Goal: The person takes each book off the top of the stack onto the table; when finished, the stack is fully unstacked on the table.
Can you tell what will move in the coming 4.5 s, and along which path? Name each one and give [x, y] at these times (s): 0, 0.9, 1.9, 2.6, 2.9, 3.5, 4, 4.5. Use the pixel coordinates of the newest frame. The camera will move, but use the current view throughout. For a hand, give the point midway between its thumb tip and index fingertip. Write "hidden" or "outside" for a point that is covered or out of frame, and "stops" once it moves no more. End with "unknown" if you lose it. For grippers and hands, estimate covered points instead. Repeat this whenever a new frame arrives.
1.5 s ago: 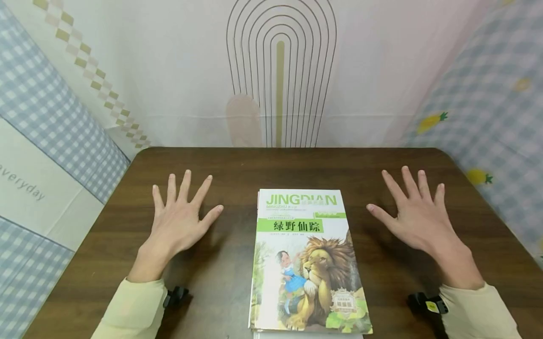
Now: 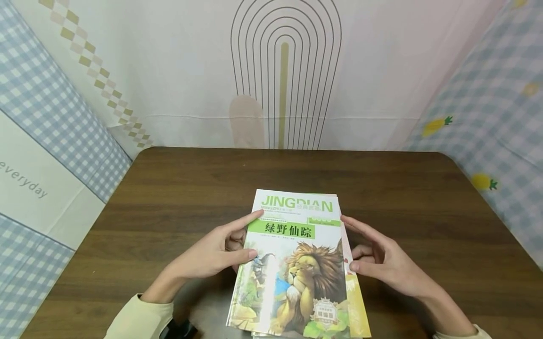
green and white book with lion cover: [292, 254] [276, 250] [266, 240] [249, 230] [237, 221] [207, 206] [192, 206] [191, 211]
left hand: [264, 231] [249, 237] [245, 235] [227, 226] [214, 218] [185, 203] [173, 204] [175, 208]

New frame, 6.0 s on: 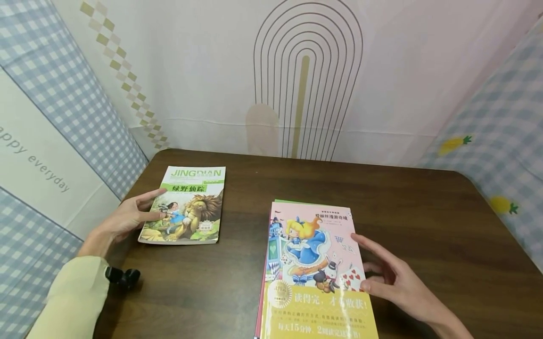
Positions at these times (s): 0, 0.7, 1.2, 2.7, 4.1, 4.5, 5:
green and white book with lion cover: [188, 202] [179, 192] [173, 186] stops
pink and yellow Alice book: [315, 269] [315, 269] [315, 269] [315, 269] [300, 270] [296, 270] [285, 262]
left hand: [170, 200] [159, 189] [153, 185] [252, 210] [273, 240] [271, 248] [260, 243]

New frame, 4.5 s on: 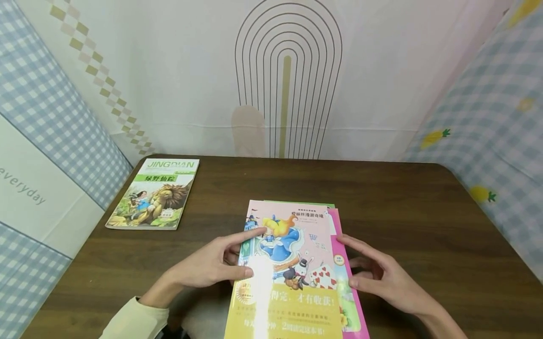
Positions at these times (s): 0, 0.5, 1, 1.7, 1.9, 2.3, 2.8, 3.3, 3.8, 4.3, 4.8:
pink and yellow Alice book: [286, 269] [274, 262] [269, 260] [270, 258] [264, 249] [256, 239] [235, 215] [203, 201] [210, 207] [223, 207] [225, 204]
left hand: [261, 249] [250, 245] [244, 243] [244, 246] [238, 240] [231, 230] [211, 210] [182, 197] [195, 201] [207, 199] [209, 198]

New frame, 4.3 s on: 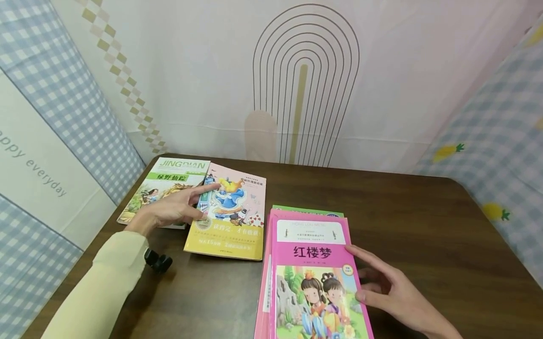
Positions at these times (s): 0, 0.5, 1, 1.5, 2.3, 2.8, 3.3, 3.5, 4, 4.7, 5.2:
pink and yellow Alice book: [232, 209] [234, 206] [234, 204] [232, 199] [233, 200] [232, 201] [243, 201] stops
magenta book with two children on cover: [315, 276] [315, 276] [315, 276] [315, 276] [315, 276] [315, 276] [315, 276] [315, 276] [315, 276] [313, 276] [298, 277]
left hand: [217, 200] [219, 199] [216, 195] [214, 192] [215, 193] [214, 194] [236, 189] [256, 205] [286, 249] [287, 249] [274, 250]

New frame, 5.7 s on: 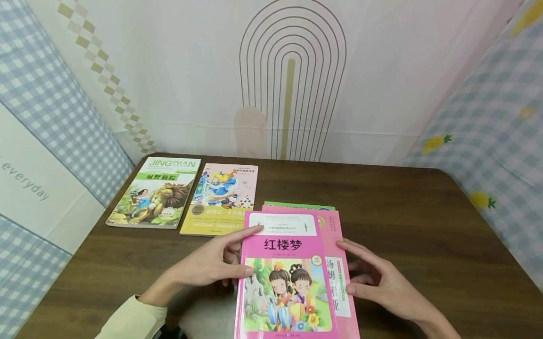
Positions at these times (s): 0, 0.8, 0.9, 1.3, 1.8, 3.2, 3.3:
magenta book with two children on cover: [284, 270] [280, 269] [280, 269] [273, 262] [266, 247] [284, 155] [289, 154]
left hand: [261, 249] [256, 251] [255, 251] [248, 242] [241, 228] [266, 146] [271, 145]
right hand: [343, 261] [336, 250] [336, 251] [335, 252] [336, 254] stops

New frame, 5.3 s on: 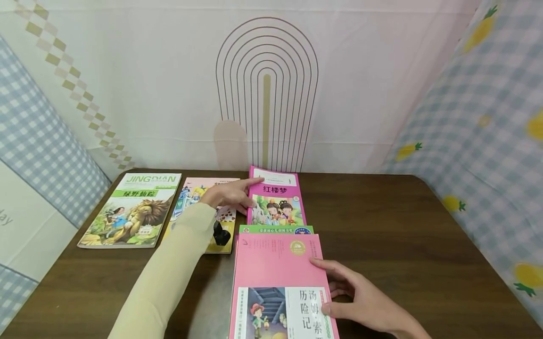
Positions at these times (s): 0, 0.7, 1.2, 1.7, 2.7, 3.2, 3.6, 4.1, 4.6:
light pink Tom Sawyer book: [283, 297] [283, 297] [283, 297] [281, 295] [293, 297] [301, 298] [297, 298] [310, 294] [327, 285]
left hand: [262, 191] [256, 187] [246, 218] [246, 249] [247, 258] [246, 260] [247, 263] [248, 267] [249, 268]
right hand: [318, 280] [320, 280] [320, 278] [318, 280] [333, 280] [344, 295] [340, 303] [350, 298] [366, 288]

